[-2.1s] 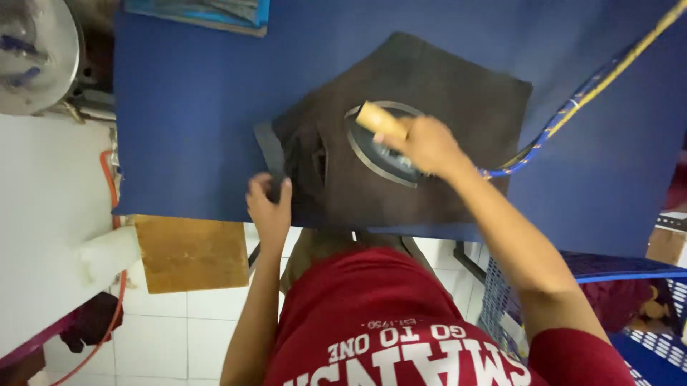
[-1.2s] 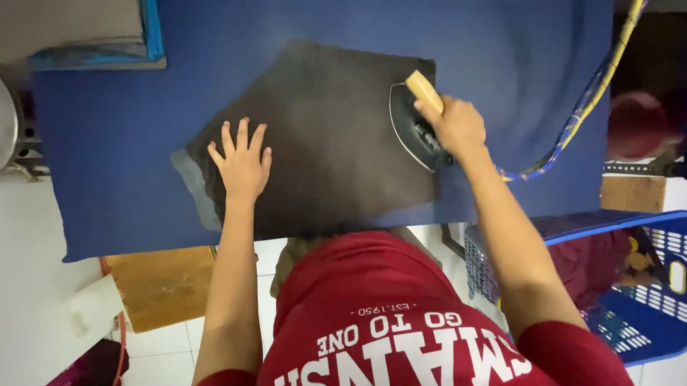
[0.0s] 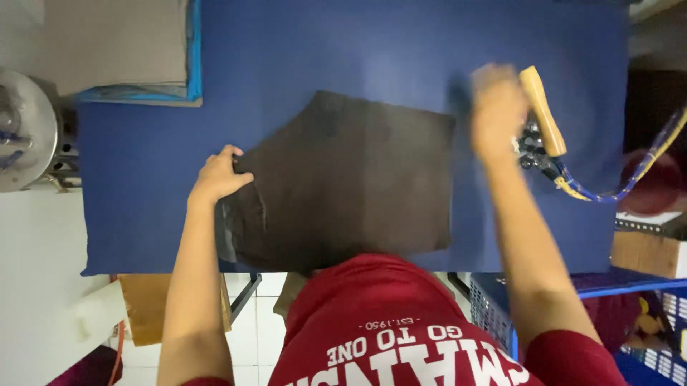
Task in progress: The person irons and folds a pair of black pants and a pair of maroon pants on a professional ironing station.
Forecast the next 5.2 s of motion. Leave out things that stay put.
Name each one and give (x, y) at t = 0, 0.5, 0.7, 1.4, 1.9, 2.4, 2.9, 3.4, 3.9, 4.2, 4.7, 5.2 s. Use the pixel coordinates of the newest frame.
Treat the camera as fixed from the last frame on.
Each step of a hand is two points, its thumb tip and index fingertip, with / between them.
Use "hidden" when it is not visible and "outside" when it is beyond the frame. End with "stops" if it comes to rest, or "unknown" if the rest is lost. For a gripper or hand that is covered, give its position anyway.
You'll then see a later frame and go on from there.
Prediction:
black pants with gray waistband: (341, 180) (353, 106) (338, 103) (337, 148) (348, 164) (345, 142) (344, 161) (338, 160) stops
left hand: (248, 173)/(238, 151) (176, 172)/(181, 148) (196, 176)/(207, 162) (344, 234)/(340, 226) (282, 220)/(287, 217) (272, 175)/(276, 166) (266, 202)/(265, 195) (236, 213)/(235, 210) (332, 174)/(328, 163) (341, 163)/(334, 151) (342, 155)/(341, 147) (379, 193)/(365, 156)
right hand: (481, 99)/(494, 72) (548, 130)/(560, 114) (530, 166)/(527, 156) (460, 191)/(476, 184) (459, 228)/(455, 214) (461, 174)/(467, 159) (458, 192)/(463, 178) (358, 171)/(354, 155) (401, 187)/(406, 163) (419, 188)/(428, 161) (449, 180)/(452, 174) (451, 180)/(457, 167)

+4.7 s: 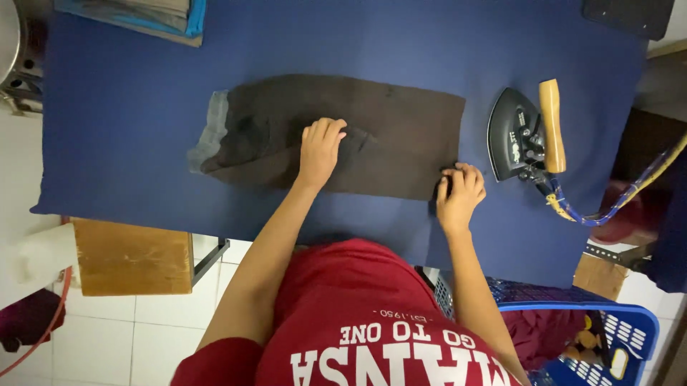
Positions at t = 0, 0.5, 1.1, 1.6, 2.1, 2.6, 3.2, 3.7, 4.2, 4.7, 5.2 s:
steam iron with wooden handle: (523, 136) (523, 136) (523, 136) (523, 136) (523, 136) (523, 136) (523, 136) (521, 134) (495, 175) (408, 191) (366, 193)
black pants with gray waistband: (338, 137) (335, 136) (290, 131) (317, 134) (386, 148) (395, 154) (391, 148) stops
left hand: (343, 134)/(344, 125) (373, 180)/(367, 139) (357, 198)/(348, 177) (342, 182)/(338, 180) (342, 196)/(329, 190) (340, 150)/(335, 136) (385, 191)/(380, 150) (426, 213)/(434, 167) (355, 206)/(347, 197) (347, 217)/(334, 203) (231, 235)/(210, 226)
right hand: (443, 180)/(448, 174) (446, 180)/(454, 168) (272, 179)/(289, 131) (398, 114)/(400, 107) (435, 203)/(441, 206) (449, 190)/(450, 191) (389, 182)/(403, 150) (539, 114)/(562, 121) (503, 160)/(527, 161) (405, 184)/(435, 170) (341, 209)/(363, 202)

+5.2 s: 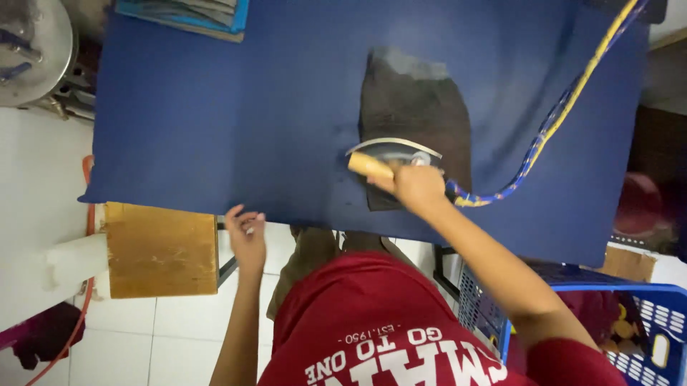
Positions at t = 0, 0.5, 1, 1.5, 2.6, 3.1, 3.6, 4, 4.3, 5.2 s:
steam iron with wooden handle: (395, 165) (388, 138) (387, 142) (448, 168) (395, 146) (409, 72) (451, 90) (390, 139) (383, 185) (513, 134)
left hand: (265, 214)/(244, 206) (258, 239)/(239, 229) (256, 228)/(239, 218) (257, 212)/(237, 201) (249, 230)/(228, 221) (240, 249)/(224, 244) (245, 246)/(231, 239) (262, 228)/(242, 219) (255, 225)/(236, 217) (375, 163)/(361, 152)
right hand: (374, 177)/(393, 172) (369, 140)/(388, 136) (372, 142)/(392, 143) (448, 162)/(465, 167) (376, 153)/(393, 149) (403, 42)/(429, 54) (450, 65)/(470, 81) (370, 152)/(385, 148) (365, 199)/(379, 191) (442, 164)/(464, 156)

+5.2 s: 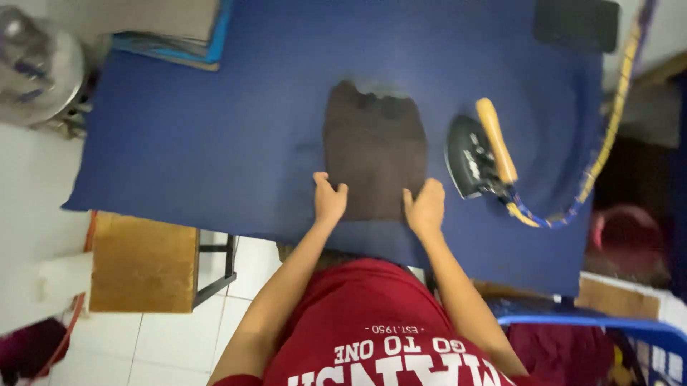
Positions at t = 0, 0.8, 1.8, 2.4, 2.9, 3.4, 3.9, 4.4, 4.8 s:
black pants with gray waistband: (375, 152) (210, 79) (228, 19) (241, 11) stops
maroon pants: (558, 354) (558, 354) (558, 354) (558, 354) (558, 354) (558, 354) (558, 354) outside outside
left hand: (340, 186)/(327, 176) (55, 53)/(71, 30) (116, 33)/(120, 10) (167, 13)/outside (125, 38)/(125, 44) (180, 25)/(174, 7) unknown
right hand: (407, 189)/(428, 181) (174, 26)/(229, 31) (224, 57)/(231, 31) outside (229, 43)/(239, 56) (271, 102)/(283, 100) (457, 315)/(469, 310) (529, 376)/(522, 382) outside

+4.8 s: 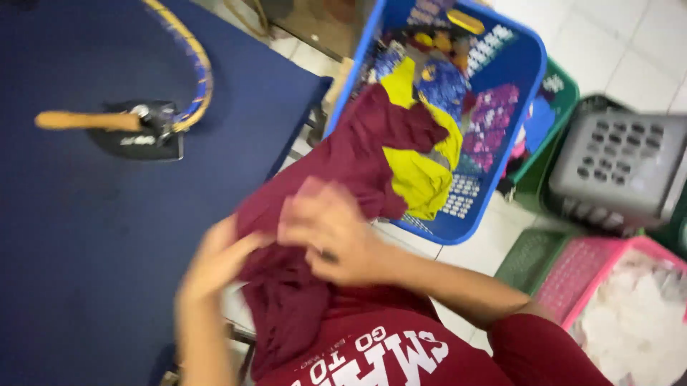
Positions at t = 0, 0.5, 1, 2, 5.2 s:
steam iron with wooden handle: (134, 131) (113, 133) (139, 93) (30, 99) (30, 99)
maroon pants: (327, 193) (108, 316) (69, 339) outside hidden
left hand: (273, 236)/(265, 215) outside outside outside unknown
right hand: (302, 262)/(283, 239) (123, 188)/(88, 160) (81, 98)/(115, 78) outside unknown

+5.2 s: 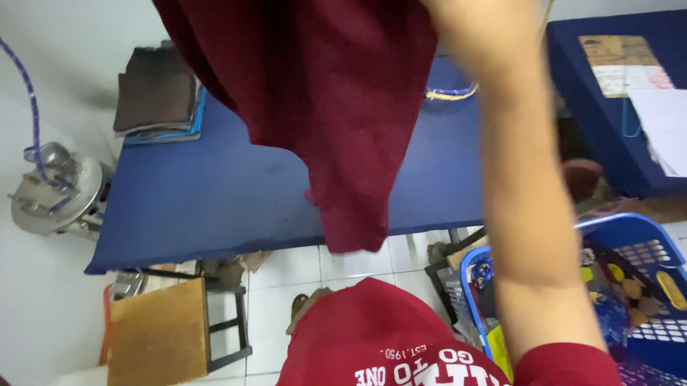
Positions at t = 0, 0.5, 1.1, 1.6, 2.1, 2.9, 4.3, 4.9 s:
maroon pants: hidden (222, 118) (293, 180) (294, 178) (302, 163) (295, 169) (305, 204) (302, 200)

